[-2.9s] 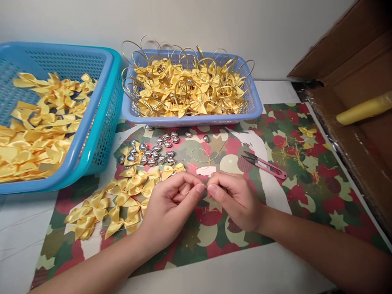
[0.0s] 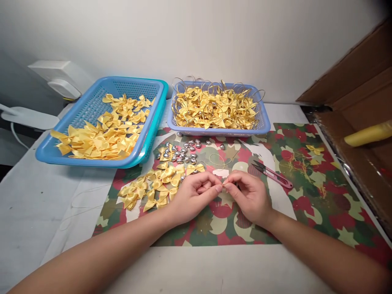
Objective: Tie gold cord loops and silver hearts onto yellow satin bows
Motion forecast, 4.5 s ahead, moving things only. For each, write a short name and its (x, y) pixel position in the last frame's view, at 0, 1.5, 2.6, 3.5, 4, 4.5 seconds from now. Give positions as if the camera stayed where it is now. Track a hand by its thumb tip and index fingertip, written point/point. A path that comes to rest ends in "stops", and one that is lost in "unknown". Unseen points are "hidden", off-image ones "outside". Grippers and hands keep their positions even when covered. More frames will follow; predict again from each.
left hand: (224, 185)/(220, 192) (173, 160)/(170, 163) (224, 186)/(216, 192) stops
right hand: (225, 183)/(226, 190) (227, 177)/(224, 182) (226, 185)/(231, 195) stops

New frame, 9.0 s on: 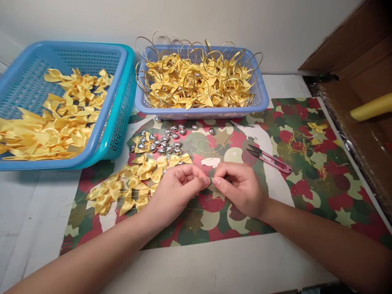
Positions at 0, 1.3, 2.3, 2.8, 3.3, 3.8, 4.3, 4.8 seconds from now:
thin gold thread: (212, 180) (211, 179) (209, 184) (207, 182) (197, 198) (196, 195) (196, 197) (193, 197)
left hand: (208, 183)/(204, 188) (212, 179)/(207, 184) (210, 180)/(205, 187) (211, 171)/(205, 182) (174, 149)/(177, 146) (149, 140)/(153, 137) (114, 130)/(117, 129) (37, 179)/(28, 186)
right hand: (215, 180)/(222, 192) (214, 180)/(222, 192) (212, 187)/(222, 197) (211, 191)/(223, 201) (210, 191)/(218, 202) (211, 190)/(219, 202) stops

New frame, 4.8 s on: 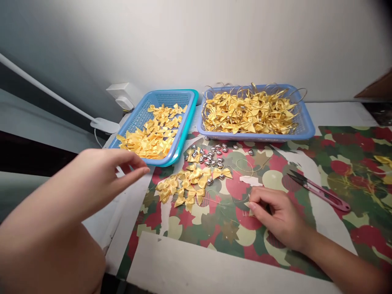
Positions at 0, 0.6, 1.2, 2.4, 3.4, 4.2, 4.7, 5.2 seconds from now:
thin gold thread: (233, 206) (235, 204) (236, 203) (234, 205) (235, 204) (251, 198) stops
left hand: (149, 167)/(142, 171) (160, 185)/(164, 181) (202, 208)/(211, 207) (210, 180)/(212, 181) (218, 161)/(212, 169) (252, 199)/(244, 200) (250, 196)/(242, 201) (248, 196)/(241, 201)

